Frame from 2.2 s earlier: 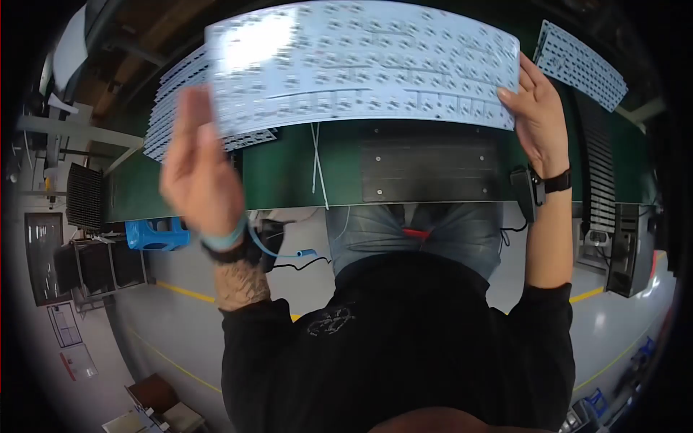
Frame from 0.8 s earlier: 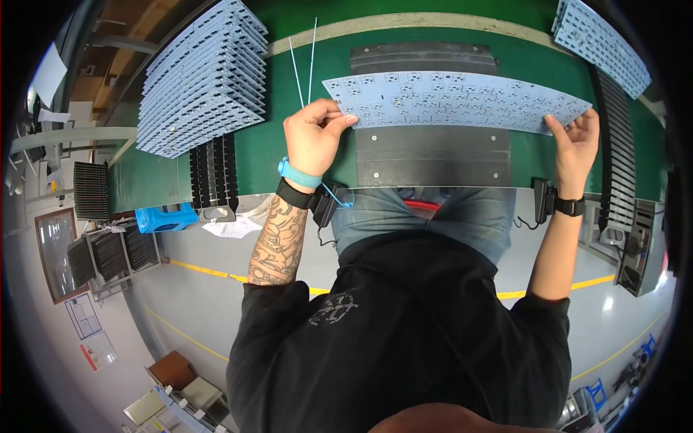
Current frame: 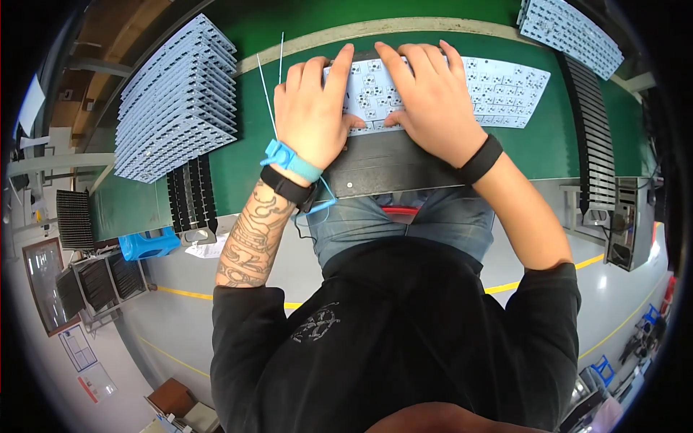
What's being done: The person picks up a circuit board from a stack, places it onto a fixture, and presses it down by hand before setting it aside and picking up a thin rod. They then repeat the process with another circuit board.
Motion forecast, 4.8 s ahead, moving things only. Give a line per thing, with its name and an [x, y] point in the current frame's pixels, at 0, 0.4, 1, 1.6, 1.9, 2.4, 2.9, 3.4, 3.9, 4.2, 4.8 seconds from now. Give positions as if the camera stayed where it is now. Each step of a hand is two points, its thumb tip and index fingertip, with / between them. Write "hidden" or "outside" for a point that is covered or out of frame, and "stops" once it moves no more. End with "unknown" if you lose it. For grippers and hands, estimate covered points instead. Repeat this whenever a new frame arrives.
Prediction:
light blue keyboard circuit board: [435, 92] [436, 95] [408, 94] [376, 105] [360, 87] [358, 95] [382, 66] [365, 87] [464, 61] [463, 40] [538, 55]
thin light blue rod: hidden hidden hidden hidden hidden hidden hidden [313, 88] [283, 128] [282, 128] [280, 120]
left hand: [355, 117]/[351, 51] [349, 117]/[347, 62] [383, 114]/[385, 54] [338, 129]/[329, 76] [334, 111]/[324, 50] [276, 159]/[266, 152] [404, 161]/[406, 158] [394, 178]/[391, 183] [295, 168]/[288, 172] [289, 145]/[277, 150] outside
right hand: [397, 112]/[381, 47] [391, 112]/[375, 58] [462, 112]/[444, 48] [415, 114]/[390, 73] [396, 89]/[378, 43] [396, 92]/[387, 55] [438, 76]/[437, 75] [409, 97]/[401, 104] [504, 79]/[496, 73] [536, 89]/[537, 83] unknown

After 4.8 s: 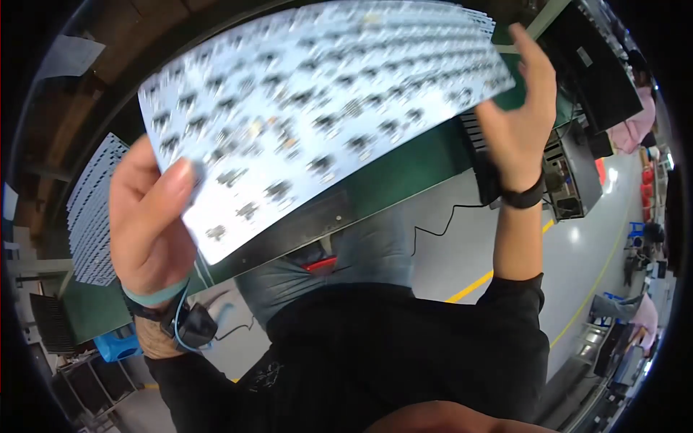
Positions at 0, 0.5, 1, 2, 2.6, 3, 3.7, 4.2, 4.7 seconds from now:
light blue keyboard circuit board: [325, 97] [457, 28] [443, 44] [427, 50] [402, 48] stops
light blue keyboard circuit board: [100, 258] [100, 258] [100, 258] [100, 258] [100, 258] [113, 252] [73, 270] [280, 164] [289, 164]
left hand: [165, 152]/[203, 117] [395, 39]/[378, 40] [382, 46]/[373, 47] [223, 248]/[218, 214] [94, 296]/[86, 285] [103, 281]/[92, 273] unknown
right hand: [486, 76]/[502, 45] [507, 54]/[515, 49] [484, 58]/[499, 55] [504, 50]/[497, 44] [174, 246]/[166, 232] [156, 245]/[149, 215] [140, 179]/[149, 110] [391, 140]/[389, 124] [392, 140]/[390, 124]

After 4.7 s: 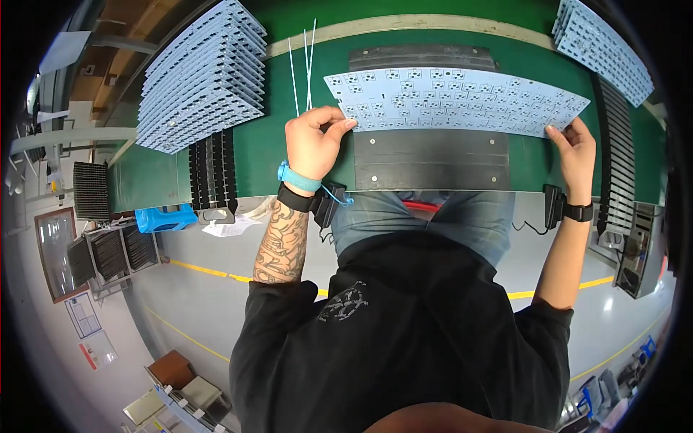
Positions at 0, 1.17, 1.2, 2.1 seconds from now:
light blue keyboard circuit board: [459, 100] [454, 93] [456, 97] [406, 85]
left hand: [351, 124]/[344, 121] [382, 106]/[383, 52] [382, 109]/[384, 55] [380, 99]/[377, 42]
right hand: [550, 127]/[552, 110] [438, 108]/[431, 48] [437, 108]/[431, 50] [460, 98]/[434, 35]

